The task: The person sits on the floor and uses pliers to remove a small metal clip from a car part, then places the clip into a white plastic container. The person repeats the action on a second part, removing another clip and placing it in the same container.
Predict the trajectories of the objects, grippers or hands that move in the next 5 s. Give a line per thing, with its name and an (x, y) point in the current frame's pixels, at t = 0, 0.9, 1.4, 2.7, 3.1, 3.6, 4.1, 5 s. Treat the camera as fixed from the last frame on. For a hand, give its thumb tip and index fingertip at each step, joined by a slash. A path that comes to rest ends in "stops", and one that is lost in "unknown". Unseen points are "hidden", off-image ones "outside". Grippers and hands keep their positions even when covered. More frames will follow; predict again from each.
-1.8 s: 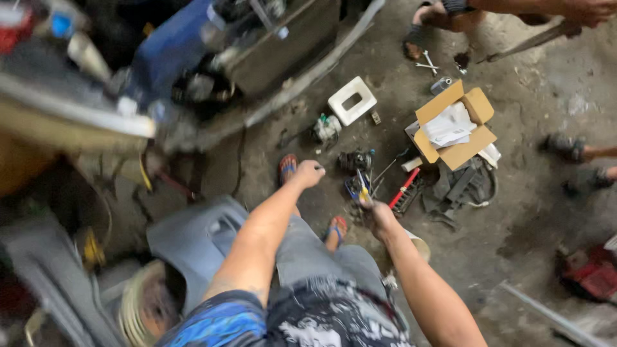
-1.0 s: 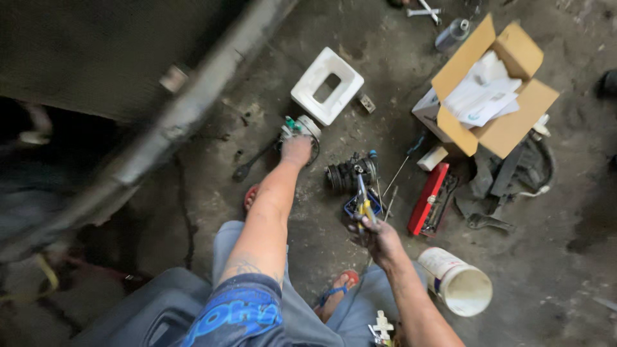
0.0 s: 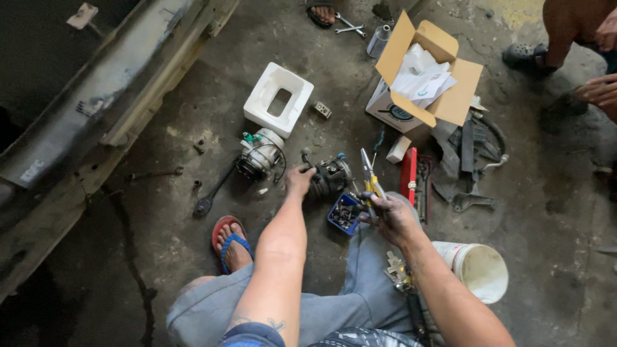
yellow-handled needle-nose pliers: (371, 181) (388, 186) (367, 183) (322, 201) (311, 200) (311, 191) (309, 191) (303, 183)
small black connector with short wire: (307, 162) hidden hidden (284, 167) stops
left hand: (314, 171)/(308, 167) (278, 132)/(274, 132) (267, 129)/(260, 134) (292, 167)/(283, 164) (293, 165)/(285, 166) (290, 165)/(279, 164) (290, 162)/(278, 161) (290, 165)/(284, 165)
right hand: (374, 197)/(366, 195) (393, 204)/(384, 194) (369, 201)/(361, 197) (328, 209)/(323, 213) (318, 203)/(311, 209) (319, 199)/(308, 203) (320, 197)/(308, 202) (312, 188)/(303, 192)

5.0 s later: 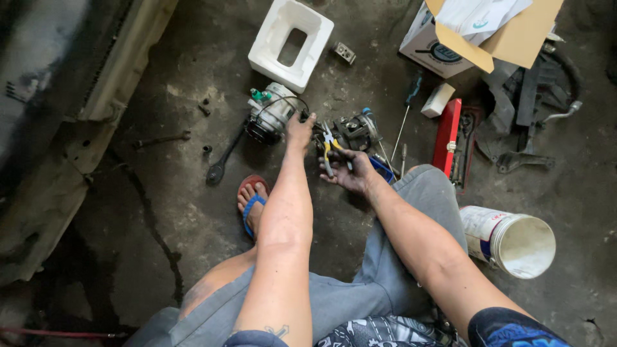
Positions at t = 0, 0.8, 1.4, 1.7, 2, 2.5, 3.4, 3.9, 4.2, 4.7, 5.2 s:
yellow-handled needle-nose pliers: (329, 142) (330, 146) (330, 144) (327, 150) (366, 115) (410, 86) (405, 112) (470, 114) (440, 112) (416, 115) (418, 120)
small black connector with short wire: (305, 116) (309, 122) (309, 120) (302, 106) (307, 62) (334, 114) (346, 121) (322, 102) (350, 133) (335, 147) (332, 162)
left hand: (314, 116)/(307, 114) (322, 124)/(308, 116) (321, 122)/(305, 115) (304, 99)/(301, 98) (317, 58)/(313, 52) (346, 125)/(336, 108) (365, 126)/(357, 116) (348, 106)/(335, 98) (360, 107)/(355, 117) (350, 117)/(336, 129) (347, 188)/(337, 157)
right hand: (340, 148)/(329, 152) (334, 152)/(317, 160) (332, 150)/(319, 157) (330, 163)/(323, 170) (352, 137)/(350, 142) (378, 121)/(381, 105) (382, 138)/(387, 124) (437, 129)/(442, 120) (400, 141)/(403, 123) (375, 154)/(381, 133) (379, 162)/(382, 136)

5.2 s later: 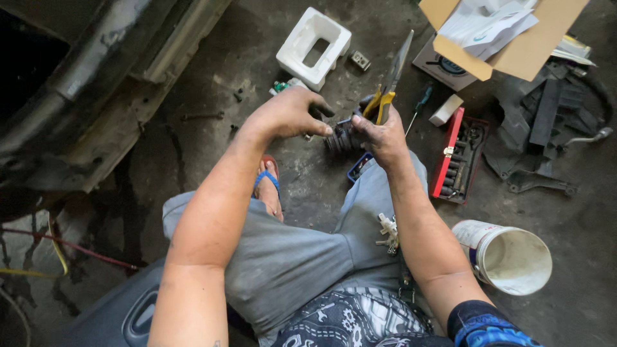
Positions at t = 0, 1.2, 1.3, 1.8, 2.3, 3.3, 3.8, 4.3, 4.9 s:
yellow-handled needle-nose pliers: (388, 92) (320, 107) (318, 106) (325, 103) (338, 107) (344, 98) (377, 90) (365, 98) (344, 112)
small black connector with short wire: (319, 114) (290, 77) (293, 78) (308, 89) (320, 96) (314, 66) (335, 79) (332, 81) (327, 94)
left hand: (326, 132)/(325, 114) (298, 74)/(291, 74) (301, 78)/(295, 75) (313, 94)/(309, 90) (326, 98)/(321, 92) (310, 51)/(317, 57) (325, 69)/(336, 72) (322, 64)/(330, 66) (333, 96)/(329, 94)
right hand: (355, 120)/(364, 105) (324, 147)/(319, 123) (321, 147)/(316, 122) (320, 129)/(336, 125) (326, 126)/(328, 131) (316, 122)/(330, 106) (343, 100)/(356, 90) (342, 112)/(345, 100) (335, 131)/(341, 112)

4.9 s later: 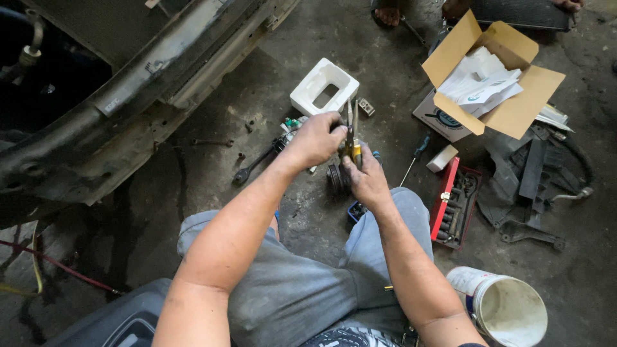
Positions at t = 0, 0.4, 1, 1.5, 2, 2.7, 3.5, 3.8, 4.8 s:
yellow-handled needle-nose pliers: (353, 143) (356, 139) (371, 146) (368, 141) (375, 150) (389, 138) (387, 123) (385, 125) (352, 178)
small black connector with short wire: (339, 125) (344, 130) (357, 139) (356, 119) (361, 141) (352, 122) (345, 138) (345, 138) hidden
silver AC compressor with green caps and black lead: (290, 135) (290, 135) (290, 135) (290, 135) (290, 135) (290, 135) (290, 135) (290, 135) (304, 133)
left hand: (345, 128)/(341, 126) (350, 133)/(345, 128) (361, 143)/(366, 148) (358, 135)/(355, 130) (368, 150)/(355, 139) (355, 122)/(349, 128) (354, 144)/(352, 140) (354, 145)/(352, 138) (307, 161)/(299, 159)
right hand: (345, 158)/(350, 143) (353, 154)/(357, 135) (360, 152)/(368, 137) (359, 156)/(361, 160) (370, 174)/(369, 172) (373, 156)/(369, 143) (364, 136)/(369, 125) (362, 141)/(372, 122) (350, 196)/(359, 192)

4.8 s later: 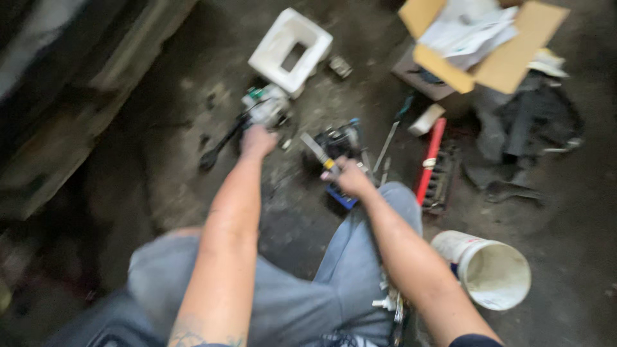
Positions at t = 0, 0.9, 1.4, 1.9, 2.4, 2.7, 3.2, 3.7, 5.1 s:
yellow-handled needle-nose pliers: (325, 160) (328, 213) stops
silver AC compressor with green caps and black lead: (267, 108) (287, 111) (289, 118) (293, 118) (264, 126) (269, 122) (275, 121) (284, 118) (288, 124)
left hand: (274, 137)/(265, 135) (282, 104)/(275, 97) (283, 110)/(278, 106) (289, 118)/(286, 113) (312, 106)/(308, 98) (312, 105)/(309, 102) (315, 108)/(311, 104) (313, 113)/(307, 112) (316, 103)/(310, 105)
right hand: (324, 178)/(334, 172) (316, 141)/(322, 114) (312, 111)/(318, 113) (340, 93)/(348, 88) (356, 84)/(351, 72) (356, 77)/(357, 64) (400, 49)/(424, 11) (422, 41)/(429, 40) unknown

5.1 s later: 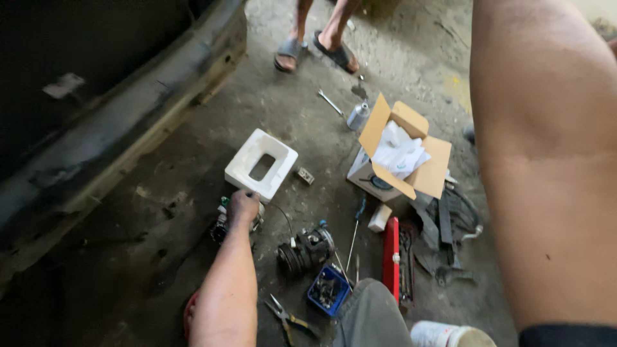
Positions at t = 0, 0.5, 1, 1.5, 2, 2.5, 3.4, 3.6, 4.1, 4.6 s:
small black connector with short wire: hidden hidden hidden hidden hidden hidden (261, 200) (262, 199) (241, 182) (241, 178)
silver AC compressor with green caps and black lead: (236, 217) (234, 218) (237, 211) (237, 211) (237, 211) (229, 208) (222, 204) (224, 203) (230, 204) (231, 211)
left hand: (259, 193)/(252, 193) (256, 188)/(252, 189) (249, 177)/(250, 177) (221, 171)/(222, 172) (195, 160)/(198, 157) (238, 193)/(239, 190) (253, 195)/(252, 193) (255, 196)/(254, 194) (247, 181)/(247, 178) (250, 183)/(248, 180)

